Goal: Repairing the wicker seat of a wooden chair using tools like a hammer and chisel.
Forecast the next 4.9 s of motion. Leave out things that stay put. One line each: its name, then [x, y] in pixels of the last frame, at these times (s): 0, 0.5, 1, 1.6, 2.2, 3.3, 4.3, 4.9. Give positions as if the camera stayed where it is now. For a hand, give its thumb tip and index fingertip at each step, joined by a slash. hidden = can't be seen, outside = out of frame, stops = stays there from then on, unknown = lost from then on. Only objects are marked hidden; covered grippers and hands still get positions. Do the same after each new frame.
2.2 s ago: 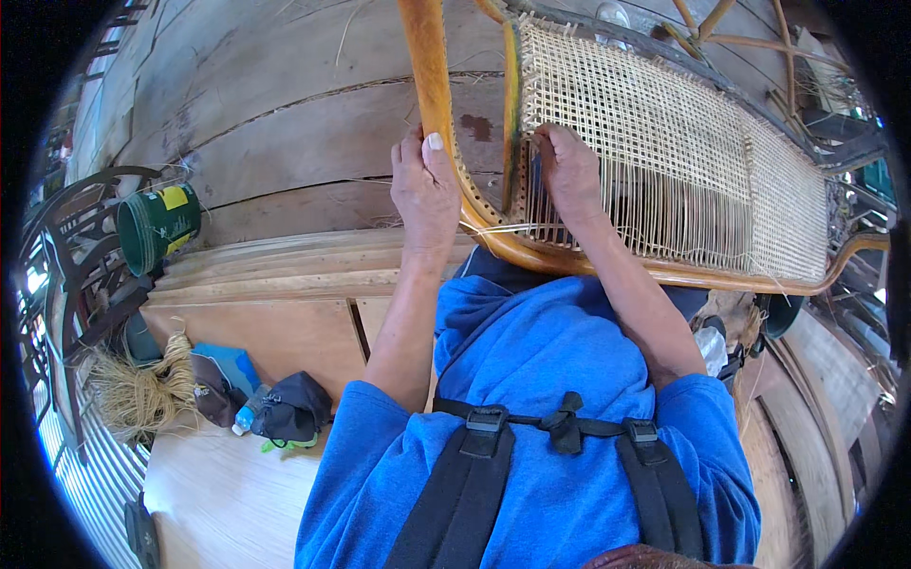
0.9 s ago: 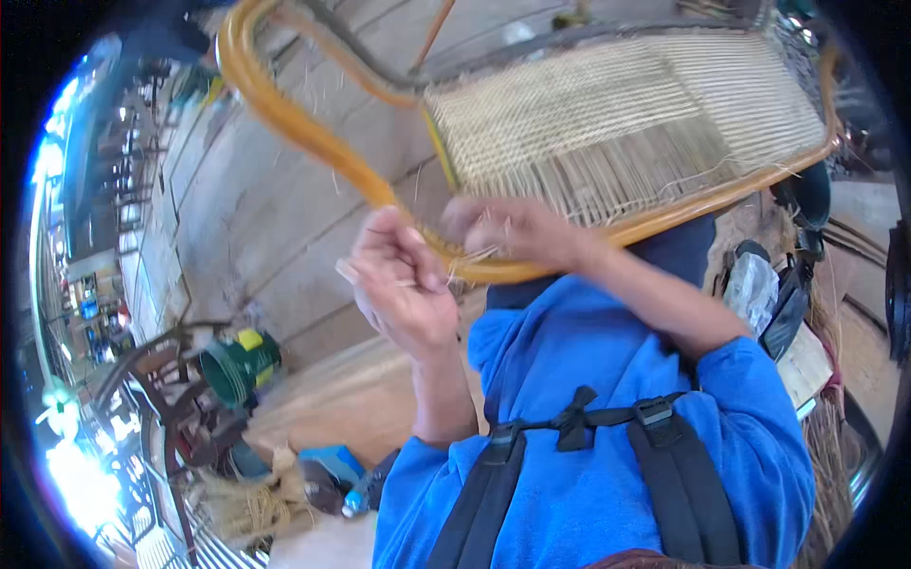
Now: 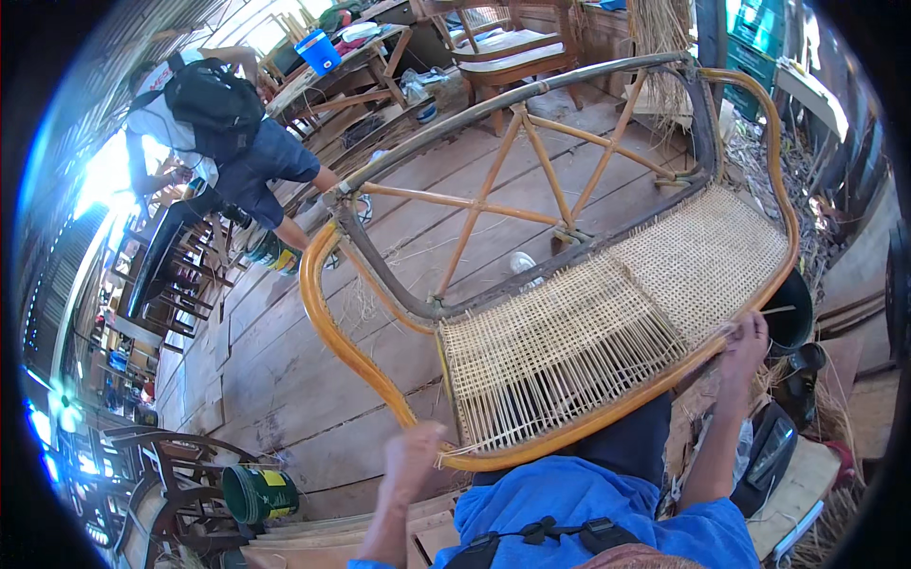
wooden chair with woven cane seat: [569, 277] [568, 280] [561, 290] [536, 307] stops
thin cane strand: [612, 403] [599, 421] [583, 429] [497, 344] [522, 358] hidden [507, 409] [546, 393]
left hand: [437, 430]/[436, 431] [393, 390]/[387, 388] [371, 401]/[369, 406] [498, 350]/[496, 341] [390, 376]/[391, 379] [406, 437]/[406, 437] [402, 440]/[401, 438] [434, 420]/[433, 416]
right hand: [743, 315]/[743, 311] [733, 324]/[733, 321] [722, 356]/[716, 354] [518, 352]/[515, 348] [637, 309]/[643, 316] [635, 345]/[642, 345] [637, 347]/[640, 352] [665, 321]/[663, 316]

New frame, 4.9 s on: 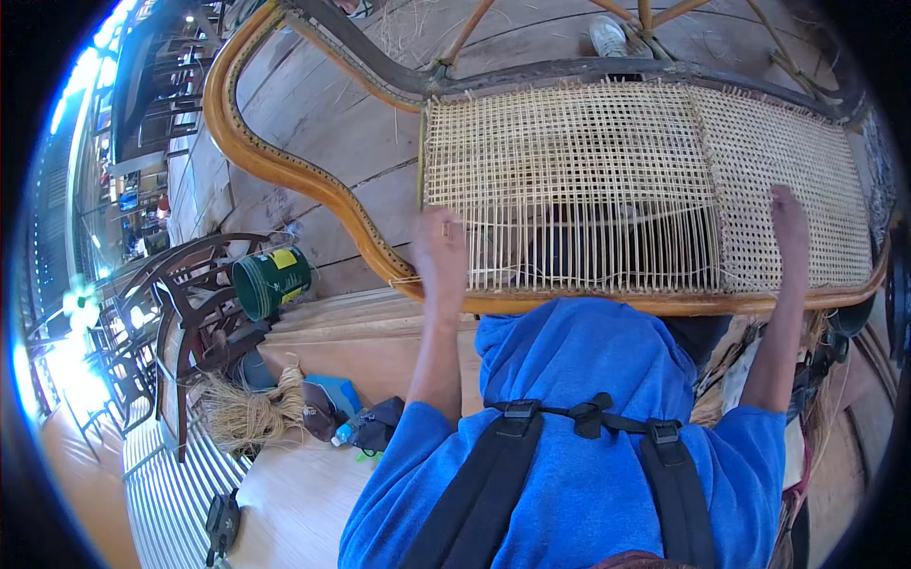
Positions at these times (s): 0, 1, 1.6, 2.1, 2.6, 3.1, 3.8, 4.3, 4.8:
thin cane strand: [612, 222] [665, 215] [660, 261] [701, 237] [678, 235] [694, 288] [645, 215] [692, 224] [650, 212]
left hand: [457, 224]/[457, 219] [466, 174]/[467, 151] outside [700, 265]/[706, 219] [673, 225]/[670, 228] [649, 252]/[642, 254] [613, 187]/[609, 189] [641, 232]/[633, 242] [637, 208]/[631, 216]
right hand: [764, 207]/[763, 198] [814, 237]/[812, 233] [746, 252]/[742, 255] [738, 248]/[736, 249] [686, 242]/[688, 239] unknown

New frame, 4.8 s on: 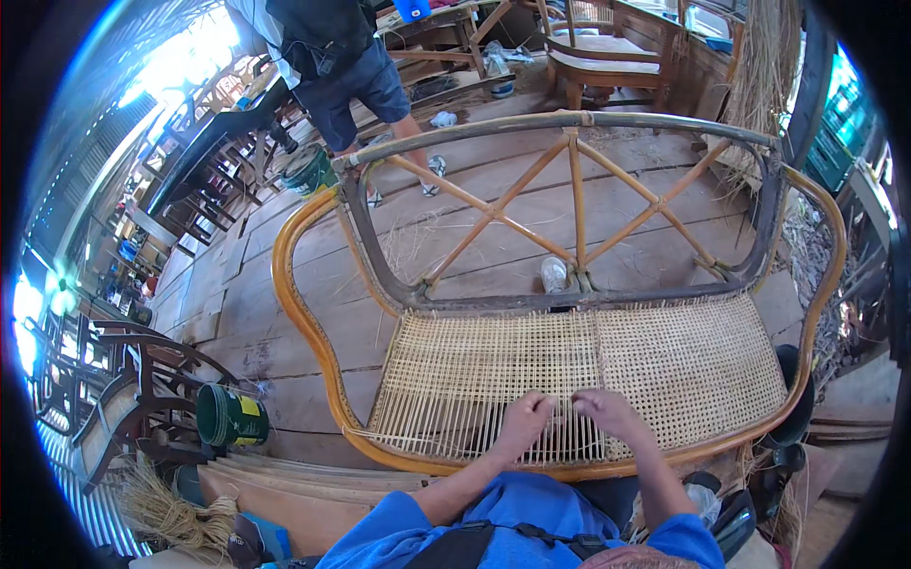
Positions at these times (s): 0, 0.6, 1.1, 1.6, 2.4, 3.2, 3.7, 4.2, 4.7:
thin cane strand: [564, 401] [617, 425] [603, 422] [594, 404] [602, 402] [600, 410] [604, 393] [600, 398] [589, 405]
left hand: [555, 400]/[551, 407] [578, 457]/[575, 453] [532, 450]/[529, 444] [573, 441]/[574, 419] [571, 438]/[573, 417] [578, 435]/[580, 423] [596, 423]/[587, 407] stops
right hand: [579, 402]/[578, 398] [664, 394]/[663, 396] [673, 394]/[674, 394] [608, 405]/[615, 404] [627, 398]/[628, 402] [618, 406]/[624, 411] [614, 387]/[620, 389] [600, 378]/[610, 372] [593, 386]/[610, 371]

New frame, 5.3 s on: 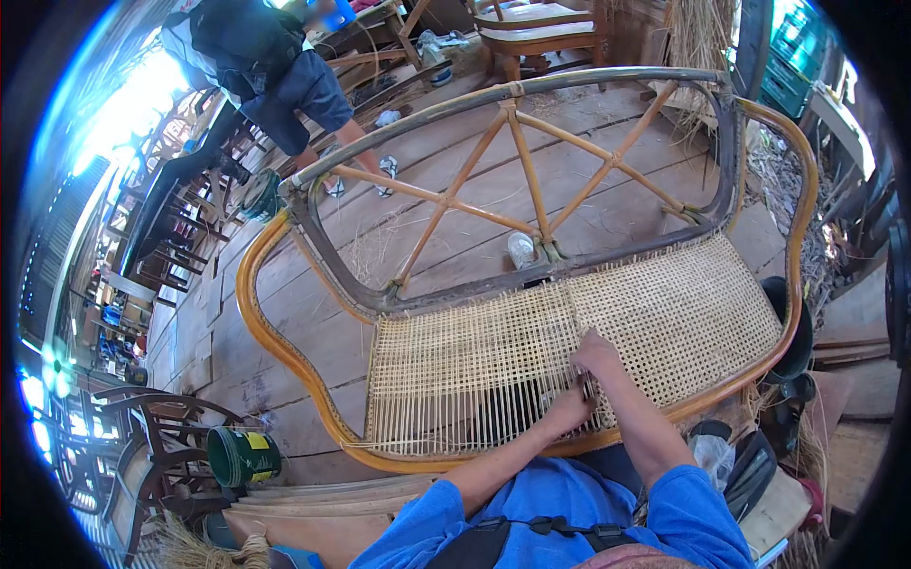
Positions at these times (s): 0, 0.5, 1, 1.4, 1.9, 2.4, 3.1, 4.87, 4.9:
thin cane strand: [579, 380] [578, 378] [574, 368] [572, 372] [576, 371] [574, 371] [577, 358] hidden hidden
left hand: [594, 400]/[582, 376] [595, 402]/[585, 377] [584, 401]/[579, 379] [584, 402]/[571, 381] [591, 396]/[581, 378] [587, 399]/[578, 380] [584, 400]/[574, 383] [631, 471]/[621, 479] [642, 464]/[633, 478]
right hand: [578, 359]/[593, 340] [575, 360]/[590, 342] [581, 351]/[595, 338] [581, 359]/[598, 338] [579, 361]/[596, 336] [577, 363]/[596, 337] [588, 344]/[603, 337] [687, 480]/[690, 474] [681, 485]/[683, 481]

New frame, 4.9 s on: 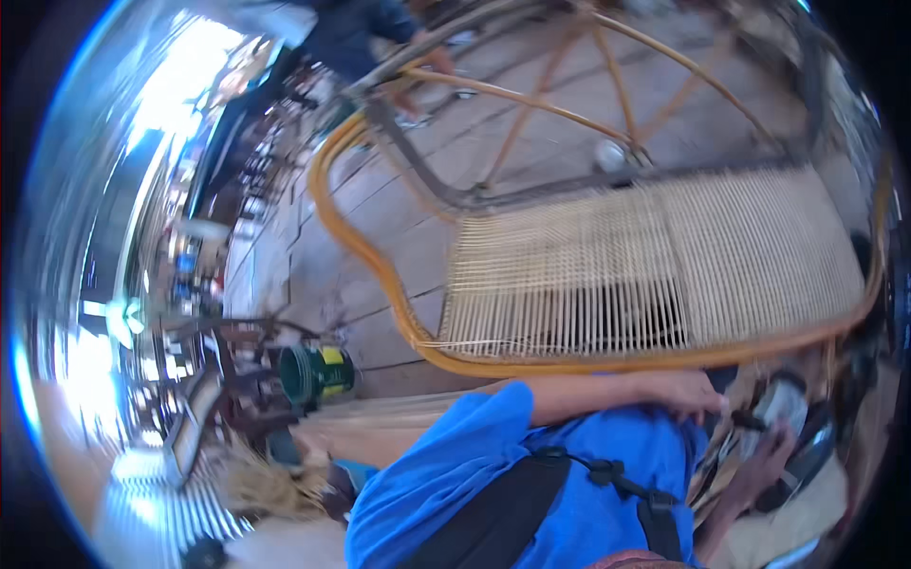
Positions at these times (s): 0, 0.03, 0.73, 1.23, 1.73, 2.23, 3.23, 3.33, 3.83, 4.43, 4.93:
chisel with dark green handle: [743, 420] [732, 408] [627, 294] [593, 229] [628, 212] [642, 221] [658, 217] [656, 216] [651, 218] [657, 218] [653, 210]
hammer with dark handle: hidden hidden hidden [721, 440] [664, 338] [657, 366] [662, 353] stops
left hand: [704, 396]/[692, 405] [715, 389]/[704, 405] [617, 247]/[627, 253] [608, 228]/[592, 223] [648, 219]/[630, 208] [659, 228]/[641, 215] [673, 227]/[653, 212] [672, 227]/[652, 212] [670, 227]/[648, 215] [675, 230]/[654, 218] [673, 223]/[651, 212]
right hand: [756, 417]/[759, 412] [751, 421]/[753, 417] [728, 418]/[739, 401] [759, 392]/[764, 381] [665, 371]/[667, 355] [645, 356]/[642, 335] [646, 327]/[645, 308] [648, 324]/[647, 310] [646, 337]/[647, 324] [650, 326]/[648, 306] [653, 331]/[651, 307]

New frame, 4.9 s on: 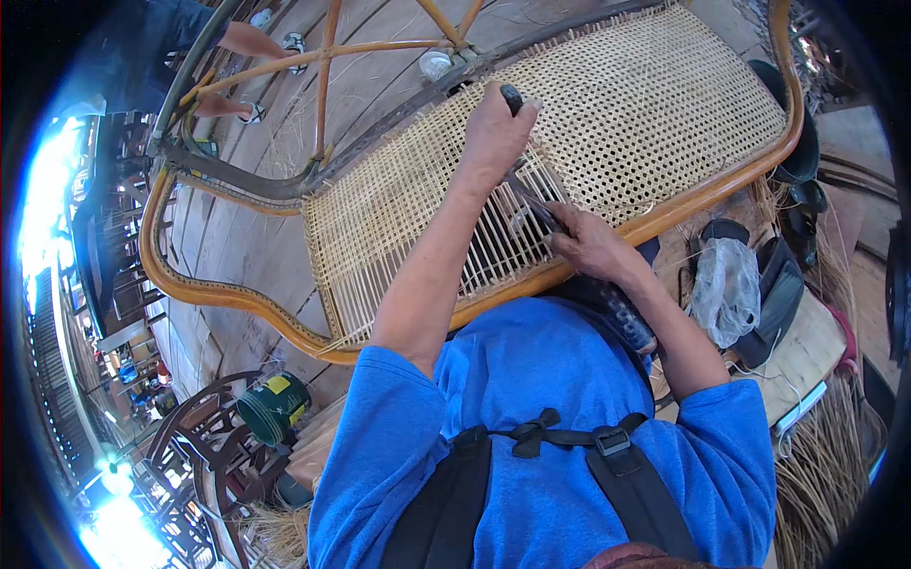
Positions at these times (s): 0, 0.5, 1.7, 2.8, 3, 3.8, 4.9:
chisel with dark green handle: [512, 101] [523, 97] [504, 97] [498, 106] [491, 101] [499, 118] [483, 116]
hammer with dark handle: [581, 259] [580, 259] [573, 263] [567, 261] [572, 258] [577, 265] [559, 264]
left hand: [541, 108]/[511, 105] [547, 102]/[517, 99] [526, 100]/[496, 99] [516, 107]/[491, 109] [514, 103]/[487, 106] [522, 118]/[495, 120] [508, 115]/[481, 120]
right hand: [555, 237]/[545, 209] [550, 234]/[541, 204] [544, 240]/[537, 218] [534, 229]/[529, 203] [537, 239]/[528, 211] [543, 250]/[534, 223] [532, 250]/[528, 229]

